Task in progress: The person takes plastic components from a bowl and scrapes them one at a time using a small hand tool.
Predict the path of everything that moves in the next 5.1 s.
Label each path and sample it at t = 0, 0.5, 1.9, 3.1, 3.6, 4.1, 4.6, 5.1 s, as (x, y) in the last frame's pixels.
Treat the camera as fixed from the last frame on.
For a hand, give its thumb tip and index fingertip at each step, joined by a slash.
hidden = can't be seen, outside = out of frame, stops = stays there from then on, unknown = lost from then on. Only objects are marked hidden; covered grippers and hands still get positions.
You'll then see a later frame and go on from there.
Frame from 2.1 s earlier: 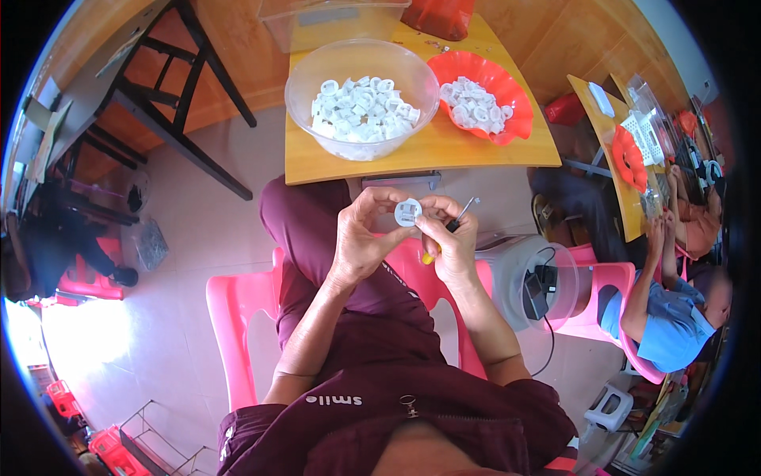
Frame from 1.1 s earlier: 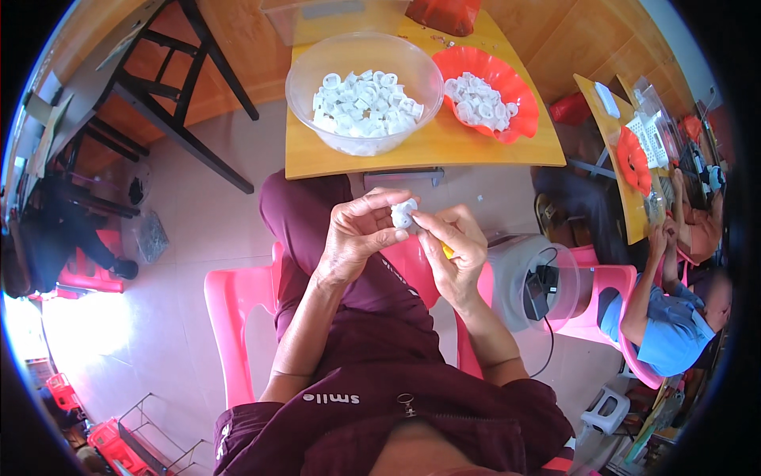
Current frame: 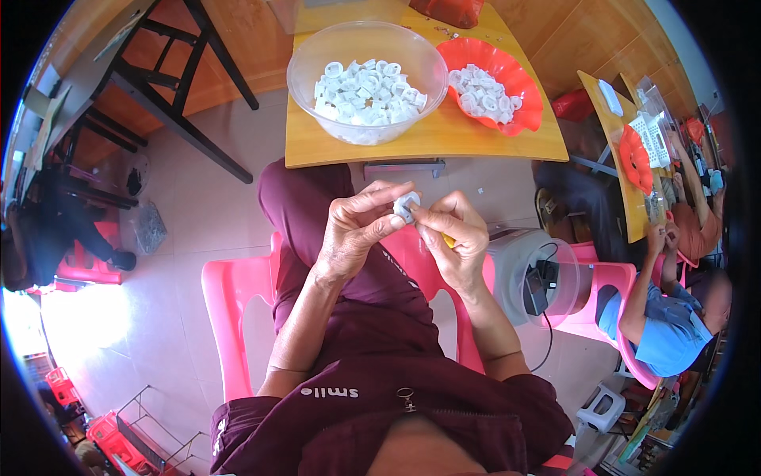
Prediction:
round white plastic component: (405, 207) (404, 200) (389, 209) (399, 208) (403, 209) (424, 199) (427, 196) (427, 192)
small scraping tool with yellow and black handle: (445, 237) hidden (417, 220) hidden (467, 244) (480, 223) (490, 223) (482, 219)
left hand: (405, 224)/(410, 185) (406, 215)/(406, 180) (374, 180)/(404, 208) (392, 185)/(389, 209) (394, 165)/(418, 219) (412, 153)/(442, 211) (411, 152)/(441, 198) (412, 153)/(435, 192)
right hand: (417, 224)/(412, 208) (421, 224)/(409, 203) (422, 223)/(410, 206) (414, 234)/(402, 212) (446, 221)/(447, 203) (464, 224)/(460, 201) (465, 223)/(449, 195) (463, 220)/(444, 192)

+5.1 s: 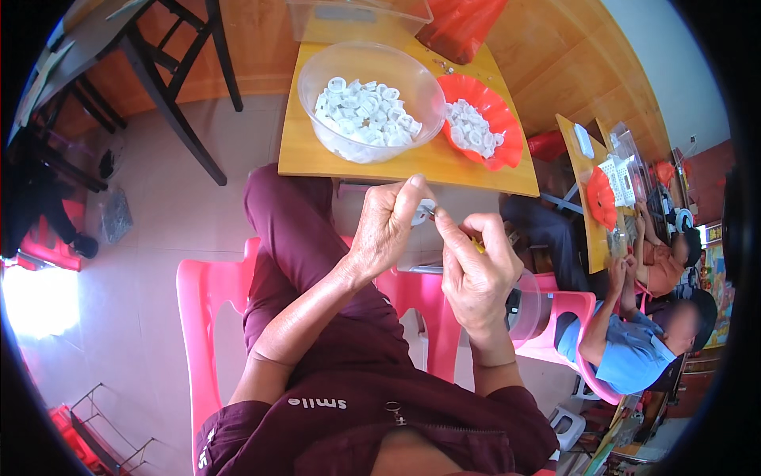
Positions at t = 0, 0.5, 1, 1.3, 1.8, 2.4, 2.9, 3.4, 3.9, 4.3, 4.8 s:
round white plastic component: (423, 212) (418, 211) (420, 217) (424, 222) (423, 222) (427, 224) (423, 220) (418, 221) (417, 217) (414, 210) (437, 232)
small scraping tool with yellow and black handle: (472, 240) (458, 239) (459, 227) (481, 246) (477, 247) (480, 254) (470, 252) hidden hidden hidden (480, 271)
left hand: (417, 175)/(429, 213) (411, 179)/(422, 211) (414, 171)/(434, 224) (419, 175)/(437, 234) (416, 176)/(434, 227) (420, 181)/(435, 222) (417, 185)/(424, 218) (416, 187)/(423, 222) (410, 181)/(423, 217) (408, 182)/(412, 211) (412, 219)/(446, 205)
right hand: (452, 240)/(443, 213) (440, 245)/(431, 220) (462, 248)/(455, 219) (473, 252)/(461, 224) (461, 257)/(446, 225) (461, 259)/(448, 227) (451, 256)/(441, 231) (448, 251)/(437, 230) (444, 249)/(432, 222) (432, 249)/(422, 223) (458, 252)/(468, 232)

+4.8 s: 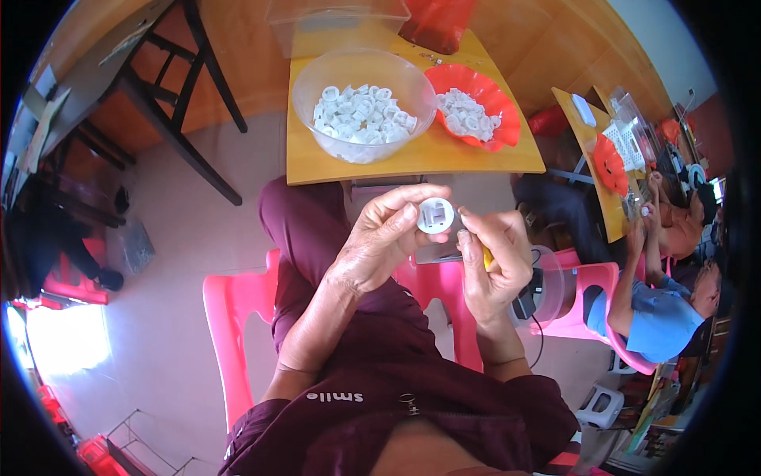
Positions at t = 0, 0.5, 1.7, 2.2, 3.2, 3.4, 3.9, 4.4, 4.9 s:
round white plastic component: (435, 215) (442, 205) (429, 203) (430, 202) (426, 202) (422, 200) (425, 206) stops
small scraping tool with yellow and black handle: (483, 248) (467, 251) hidden hidden (457, 253) (458, 242) (459, 246) stops
left hand: (409, 206)/(442, 189) (427, 213)/(442, 183) (428, 214)/(433, 182) (431, 215)/(435, 184) (428, 207)/(429, 185) (425, 208)/(425, 183) (430, 214)/(432, 189) stops
right hand: (460, 233)/(465, 211) (447, 234)/(447, 212) (445, 229)/(441, 211) (442, 228)/(438, 209) (440, 224)/(439, 208) (443, 224)/(445, 209) (443, 228)/(444, 215) (444, 230)/(448, 221) (442, 231)/(445, 223)

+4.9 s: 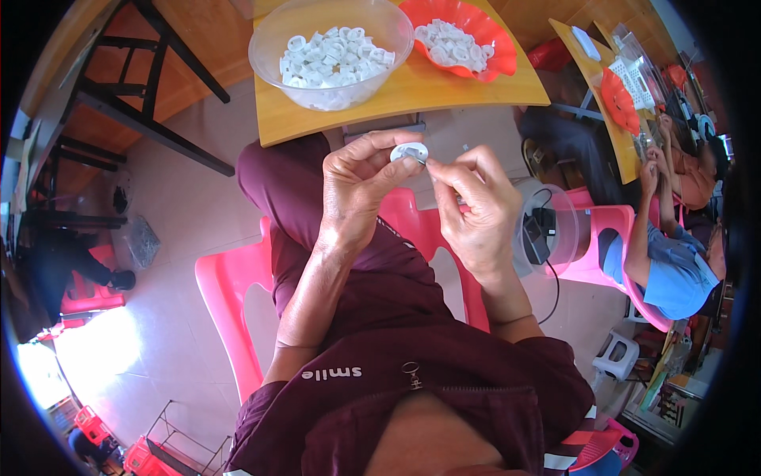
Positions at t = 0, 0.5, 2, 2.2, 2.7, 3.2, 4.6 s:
round white plastic component: (409, 154) (403, 151) (412, 169) (411, 172) (413, 169) (414, 168) (424, 166)
small scraping tool with yellow and black handle: (457, 195) hidden (457, 179) (447, 175) (440, 173) (440, 171) (459, 172)
left hand: (415, 161)/(414, 133) (409, 155)/(408, 131) (401, 148)/(414, 150) (411, 152)/(414, 153) (413, 151)/(415, 155) (414, 150)/(417, 156) (419, 167)/(423, 152)
right hand: (434, 176)/(435, 167) (428, 178)/(427, 165) (428, 169)/(433, 147) (424, 172)/(427, 149) (420, 166)/(425, 151) (422, 165)/(426, 152) (432, 160)/(433, 148)

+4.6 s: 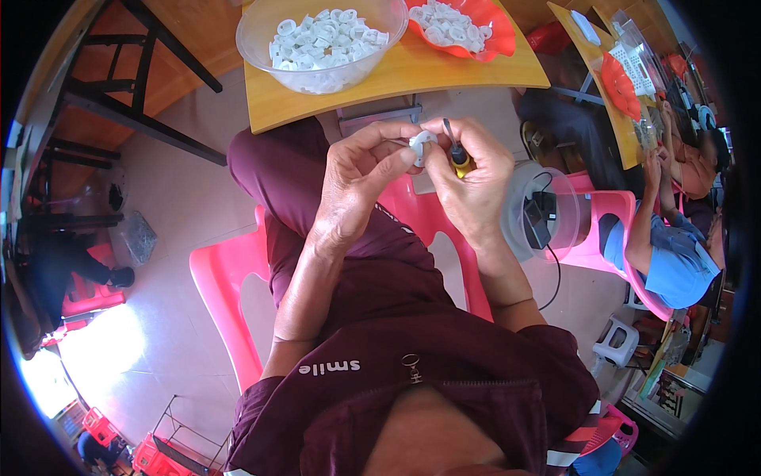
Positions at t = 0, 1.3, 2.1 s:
small scraping tool with yellow and black handle: (458, 154) (456, 155) (433, 140)
left hand: (415, 149)/(419, 133) (409, 164)/(405, 125) outside
right hand: (429, 141)/(430, 129) (432, 148)/(421, 126) (410, 125)/(401, 115)

